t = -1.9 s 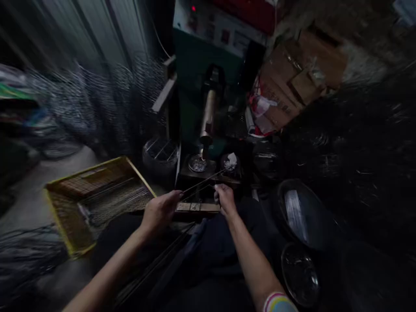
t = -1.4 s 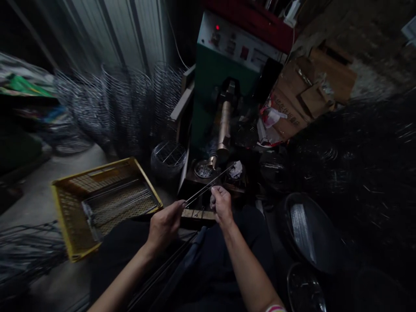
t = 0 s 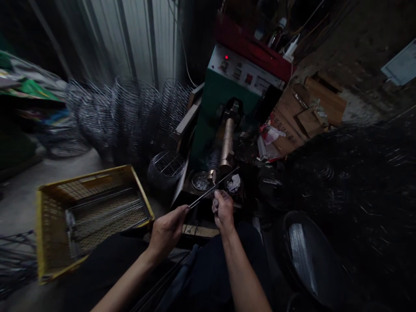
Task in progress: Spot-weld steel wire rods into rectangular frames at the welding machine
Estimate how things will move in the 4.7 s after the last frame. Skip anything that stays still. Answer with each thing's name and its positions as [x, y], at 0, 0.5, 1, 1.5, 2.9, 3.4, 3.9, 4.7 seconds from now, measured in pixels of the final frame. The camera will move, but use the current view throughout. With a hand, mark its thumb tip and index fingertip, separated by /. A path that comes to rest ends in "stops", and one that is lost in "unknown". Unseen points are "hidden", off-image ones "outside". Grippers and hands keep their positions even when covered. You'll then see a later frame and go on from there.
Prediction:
rectangular steel wire frame: [212, 188] [211, 188] [211, 187] [215, 186] [137, 213] outside hidden hidden
left hand: [186, 213]/[190, 208] [186, 211]/[190, 207] [187, 208]/[190, 204] [193, 205]/[196, 203] [115, 228]/[123, 220] outside/[13, 225] [65, 297]/[62, 305] unknown
right hand: [216, 192]/[216, 195] [215, 192]/[216, 195] [215, 189]/[217, 193] [220, 188]/[220, 192] [205, 274]/[201, 269] [253, 250]/[253, 244] [247, 232]/[249, 233] [270, 245]/[266, 244]

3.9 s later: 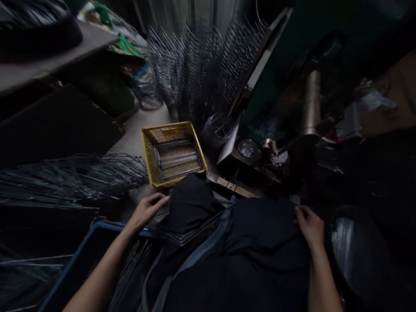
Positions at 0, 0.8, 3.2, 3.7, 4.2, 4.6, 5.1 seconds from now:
rectangular steel wire frame: hidden hidden hidden hidden hidden [250, 210] [261, 214]
straight steel wire rod: hidden hidden hidden hidden [310, 224] [295, 218] [256, 208]
right hand: [296, 206]/[294, 207] [319, 225]/[313, 223] [334, 246]/[337, 243] [361, 264]/[351, 252] [308, 273]/[309, 236] [288, 263]/[290, 230] [255, 268]/[256, 230]

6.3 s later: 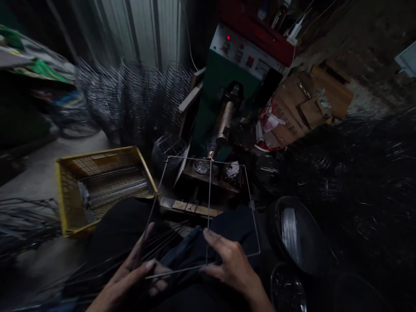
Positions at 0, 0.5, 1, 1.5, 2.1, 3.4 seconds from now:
rectangular steel wire frame: [207, 210] [208, 211] [207, 211] [208, 208] [209, 194] [210, 139]
straight steel wire rod: [209, 209] [210, 210] [210, 210] [210, 208] [212, 195] [211, 138]
left hand: [160, 258]/[149, 230] [159, 260]/[150, 230] [157, 261]/[148, 232] [158, 256]/[149, 229] [167, 241]/[159, 210] [184, 158]/[179, 145]
right hand: [205, 275]/[203, 232] [205, 279]/[204, 234] [205, 278]/[204, 234] [205, 274]/[204, 230] [202, 250]/[206, 216] [217, 165]/[213, 156]

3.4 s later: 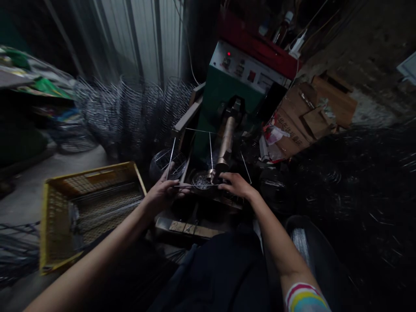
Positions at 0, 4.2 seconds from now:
rectangular steel wire frame: [210, 159] [190, 211]
left hand: [180, 184]/[176, 166] [173, 228]/[175, 234]
right hand: [219, 188]/[214, 177] [246, 228]/[246, 229]

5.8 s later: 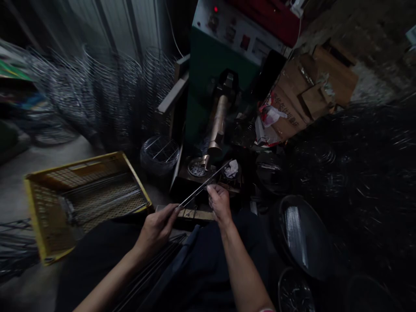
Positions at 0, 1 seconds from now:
rectangular steel wire frame: [202, 185] [203, 175]
left hand: [180, 211]/[183, 210] [180, 202]/[183, 201]

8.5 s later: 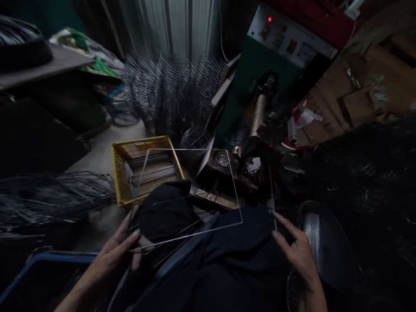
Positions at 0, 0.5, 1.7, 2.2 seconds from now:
rectangular steel wire frame: [186, 191] [212, 200] [228, 204] [232, 207]
straight steel wire rod: [273, 198] [230, 199] [231, 204] [236, 208]
left hand: [146, 231]/[138, 211] [174, 229]/[168, 208] [187, 234]/[180, 209] [191, 239]/[182, 212]
right hand: [274, 231]/[272, 213] [230, 246]/[227, 222] [226, 259]/[225, 231] [228, 265]/[228, 236]

